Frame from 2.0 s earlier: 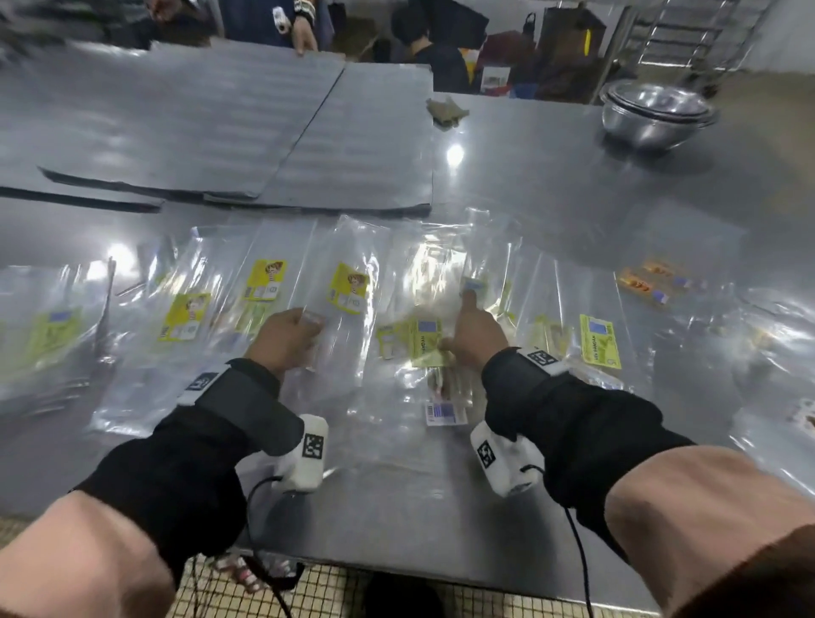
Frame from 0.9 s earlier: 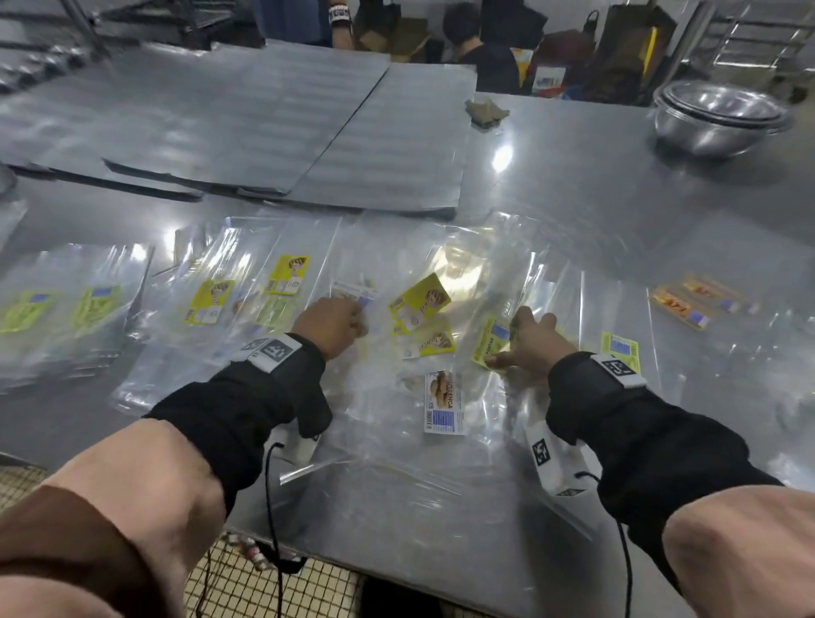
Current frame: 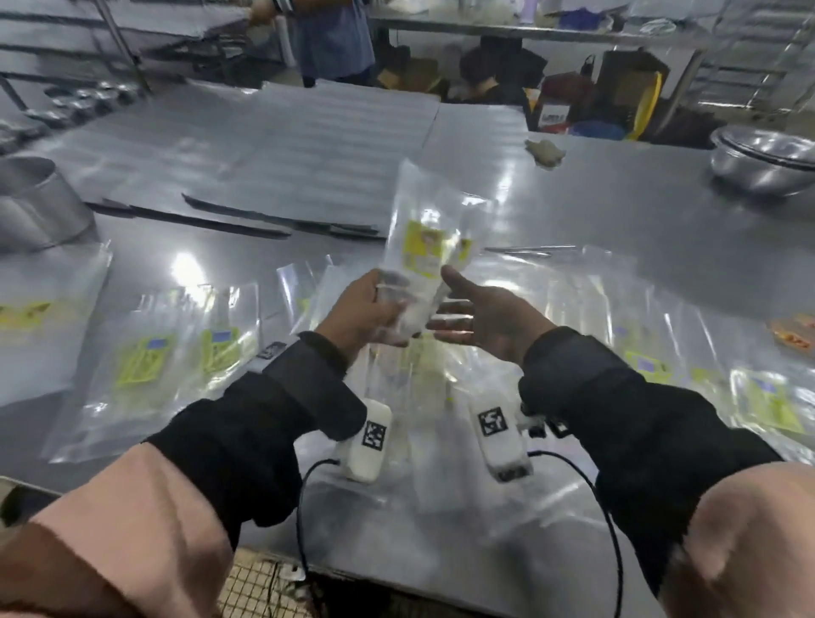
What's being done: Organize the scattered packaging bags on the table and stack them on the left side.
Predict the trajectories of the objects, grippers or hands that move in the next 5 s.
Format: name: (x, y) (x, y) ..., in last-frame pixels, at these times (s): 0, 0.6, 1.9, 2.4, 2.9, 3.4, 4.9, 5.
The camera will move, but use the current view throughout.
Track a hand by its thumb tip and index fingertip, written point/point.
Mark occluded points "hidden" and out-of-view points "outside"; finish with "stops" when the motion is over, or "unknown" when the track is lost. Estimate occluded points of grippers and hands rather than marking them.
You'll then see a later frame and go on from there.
clear bag with yellow label: (424, 251) (345, 350) (29, 324) outside outside (3, 322) stops
bunch of yellow-label clear bags: (456, 252) (400, 330) (101, 269) (32, 306) (29, 312) (29, 312) hidden hidden
clear bag with green label: hidden hidden hidden hidden hidden hidden (418, 337) (437, 318)
left hand: (404, 309)/(409, 287) (328, 378)/(301, 351) outside outside outside (226, 340)/(214, 311) (401, 357)/(405, 344) (424, 345)/(430, 319)
right hand: (440, 280)/(438, 297) (417, 354)/(435, 342) (154, 288)/(132, 267) (40, 322)/(76, 297) (53, 325)/(90, 293) (290, 350)/(307, 305) (425, 393)/(442, 336) (481, 365)/(503, 328)

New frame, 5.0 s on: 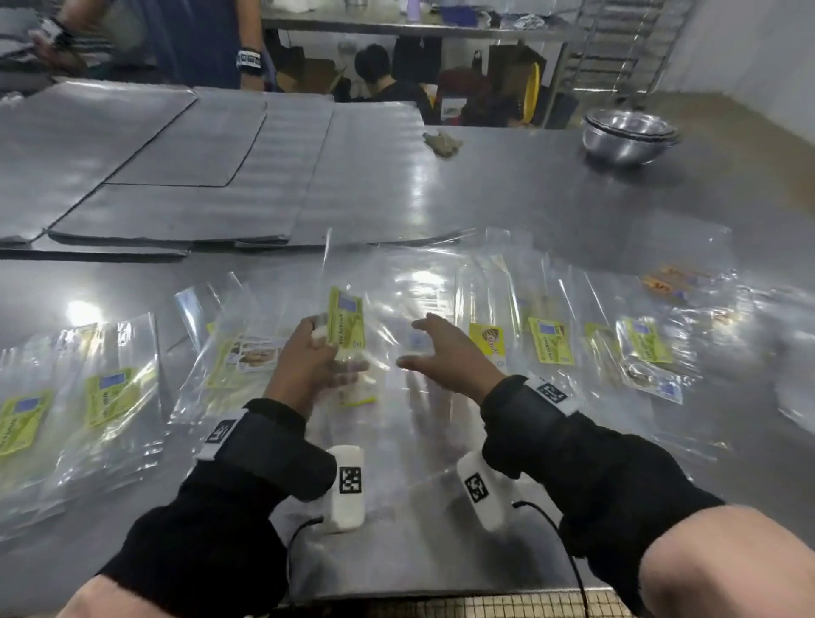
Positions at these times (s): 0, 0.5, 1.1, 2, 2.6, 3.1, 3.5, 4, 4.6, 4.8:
clear bag with green label: (550, 342) (533, 324) (523, 311) (523, 311) hidden hidden hidden hidden hidden hidden
clear bag with green label: (346, 319) (417, 335) (482, 356) (491, 346) (461, 341) (423, 334) (309, 321) (363, 321) (423, 333) (426, 334)
clear bag with green label: (647, 340) (647, 340) (647, 340) (640, 276) (493, 362) (445, 358) (335, 345) (381, 349) (443, 359) (446, 360)
clear bag with green label: hidden hidden hidden hidden (522, 311) (503, 293) (500, 294) stops
clear bag with white label: hidden (542, 414) (542, 414) (542, 414) (542, 414) (542, 414) (542, 414) (542, 414) (585, 467) (594, 447)
left hand: (337, 348)/(339, 321) (401, 360)/(409, 330) (488, 341)/(486, 341) (487, 377)/(501, 334) (481, 378)/(470, 344) (440, 367)/(412, 342) (329, 356)/(310, 329) (372, 359)/(361, 333) (436, 367)/(414, 342) (433, 369)/(417, 342)
right hand: (396, 358)/(414, 317) (479, 351)/(516, 322) (484, 332)/(477, 347) (648, 280)/(649, 278) (527, 307)/(554, 299) (550, 275)/(539, 269) (468, 223)/(449, 212) (510, 337)/(516, 252) (535, 454)/(507, 371) (544, 425)/(529, 371)

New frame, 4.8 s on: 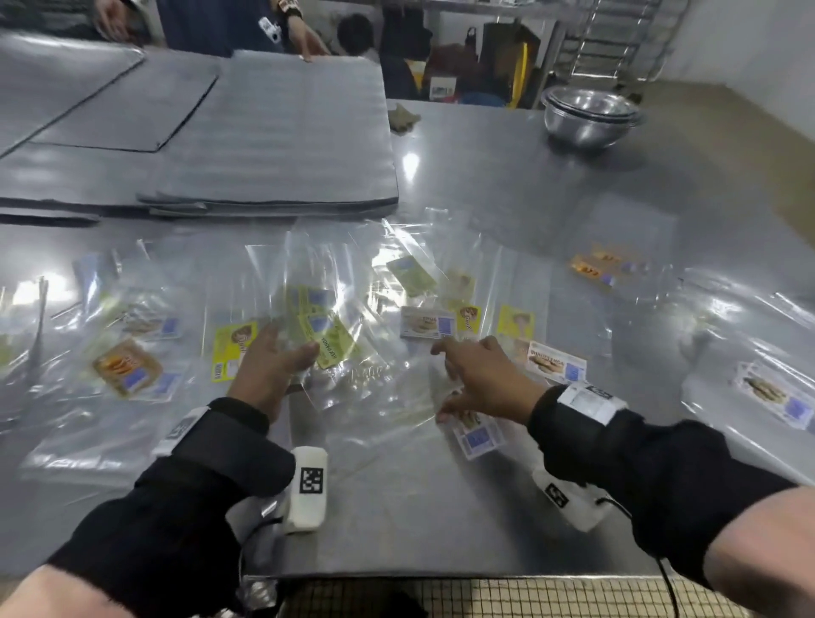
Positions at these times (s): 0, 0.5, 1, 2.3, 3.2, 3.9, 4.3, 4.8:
clear bag with green label: (315, 310) (291, 307) (278, 295) (287, 292) (289, 287) (244, 300) (167, 301) outside
clear bag with green label: (329, 338) (308, 334) (286, 313) (278, 306) (284, 303) (237, 320) (130, 322) outside
clear bag with green label: (410, 274) (410, 274) (403, 272) (332, 274) (332, 274) (320, 280) (257, 231) outside
clear bag with white label: (476, 433) (518, 336) hidden hidden hidden hidden hidden hidden
left hand: (317, 347)/(307, 318) (310, 341)/(294, 316) (281, 324)/(264, 296) (276, 315)/(259, 287) (275, 311)/(267, 285) (225, 330)/(209, 301) (130, 330)/(102, 297) outside
right hand: (432, 409)/(427, 353) (490, 312)/(499, 272) (415, 285)/(441, 264) (380, 260)/(405, 240) (414, 208)/(417, 209) (338, 286)/(352, 252) (265, 209)/(268, 204) outside

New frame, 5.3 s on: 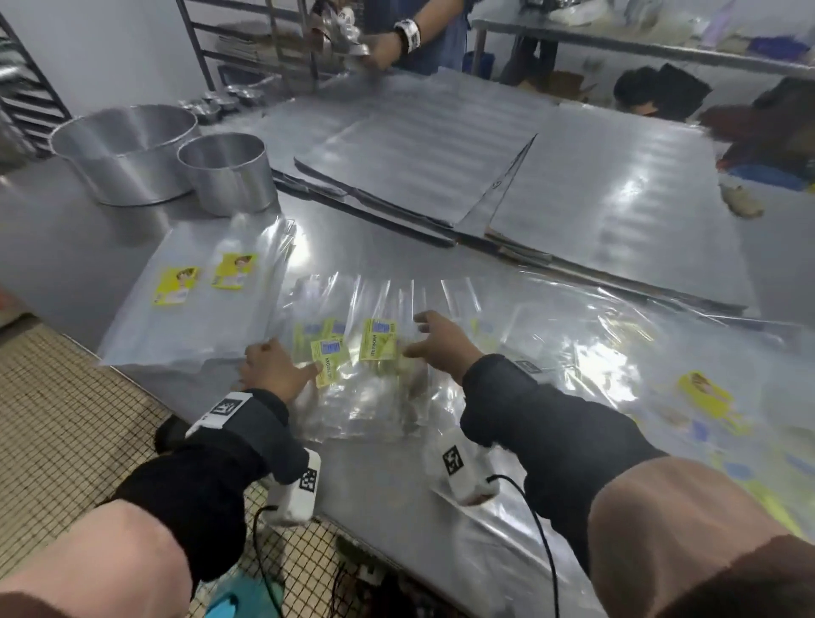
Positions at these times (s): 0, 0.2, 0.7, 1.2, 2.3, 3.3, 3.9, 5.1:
clear bag with green label: (321, 350) (335, 339) (335, 339) hidden hidden hidden hidden hidden
clear bag with white label: hidden hidden outside outside outside (749, 492) (771, 505) outside
left hand: (318, 363)/(275, 347) (360, 346)/(320, 315) (742, 459)/(675, 399) outside outside (725, 500)/(726, 461) (771, 533)/(756, 477) (792, 499)/(771, 418)
right hand: (403, 352)/(415, 319) (448, 363)/(455, 325) (801, 509)/outside outside outside outside outside outside

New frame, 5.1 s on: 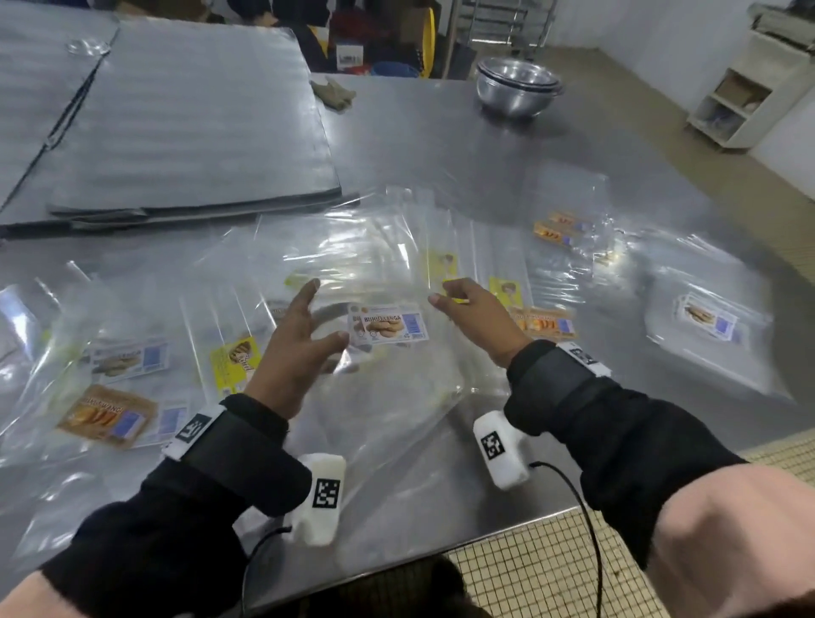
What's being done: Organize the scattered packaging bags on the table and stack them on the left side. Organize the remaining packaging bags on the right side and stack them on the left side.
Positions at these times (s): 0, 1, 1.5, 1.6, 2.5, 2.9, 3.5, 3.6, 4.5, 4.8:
clear bag with white label: (392, 326) (723, 287) (696, 326) (698, 322) (708, 321) stops
clear bag with white label: (379, 322) (726, 278) (697, 319) (698, 316) (706, 317) stops
clear bags with orange labels: (545, 324) hidden hidden hidden (556, 319) (539, 332) (532, 331) (536, 327) (590, 192) (623, 123)
left hand: (347, 336)/(324, 280) (701, 280)/(683, 243) (676, 306)/(644, 287) (664, 305)/(634, 273) (503, 330)/(478, 311) (494, 329)/(486, 323) (491, 341)/(495, 351) (499, 337)/(499, 347) (571, 177)/(533, 164) (586, 121)/(571, 93)
right hand: (430, 294)/(438, 289) (770, 293)/(774, 270) (727, 322)/(751, 309) (717, 316)/(740, 294) (510, 367)/(509, 311) (536, 306)/(522, 324) (528, 318)/(520, 332) (534, 308)/(527, 326) (608, 202)/(597, 206) (656, 122)/(669, 94)

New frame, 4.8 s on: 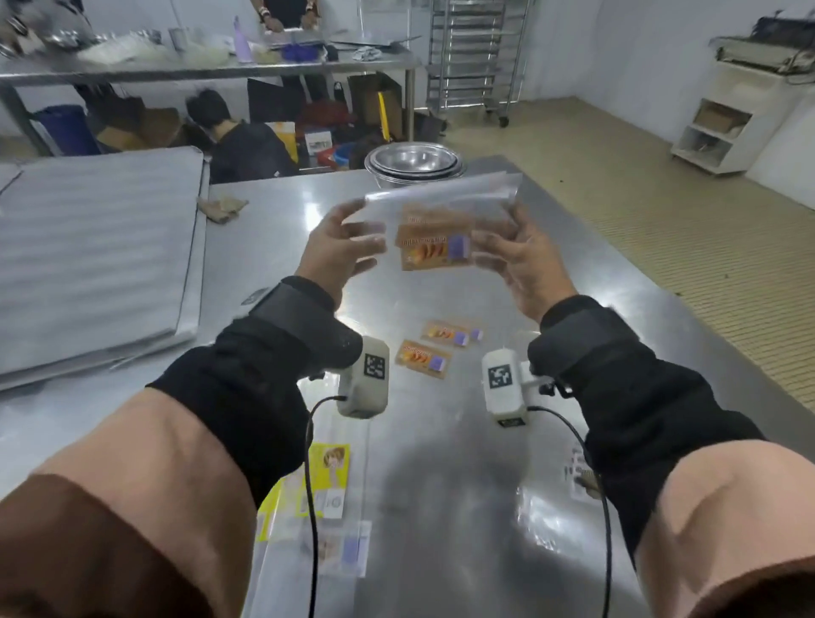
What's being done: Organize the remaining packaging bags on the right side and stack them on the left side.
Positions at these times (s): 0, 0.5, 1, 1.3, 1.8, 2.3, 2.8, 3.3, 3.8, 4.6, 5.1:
clear bags with orange labels: (434, 245) (454, 342) (453, 343) (453, 343) (453, 343) (453, 343) (453, 343) (453, 343) (453, 343) hidden hidden
clear bag with yellow label: (270, 507) (270, 507) (270, 507) (270, 507) (250, 521) (180, 520) outside (14, 577) outside outside outside
clear bag with yellow label: (329, 478) (329, 478) (329, 478) (324, 477) (314, 489) (320, 458) (82, 491) (26, 474) (20, 574) outside outside
clear bag with yellow label: (60, 485) (60, 485) (60, 485) (60, 485) (60, 485) (60, 485) hidden hidden hidden (19, 480) outside
left hand: (382, 250)/(369, 216) (415, 335)/(405, 324) (326, 425)/(313, 396) (223, 529)/(223, 491) (251, 572)/(229, 575) (137, 584)/(149, 536) outside outside outside outside outside
right hand: (478, 238)/(485, 204) (486, 341)/(499, 331) (386, 418)/(398, 377) (309, 532)/(333, 455) (292, 587)/(315, 474) (327, 537)/(335, 453) (82, 583)/(80, 495) (36, 552)/(34, 473) (47, 585)/(92, 549) (53, 472)/(54, 458) outside

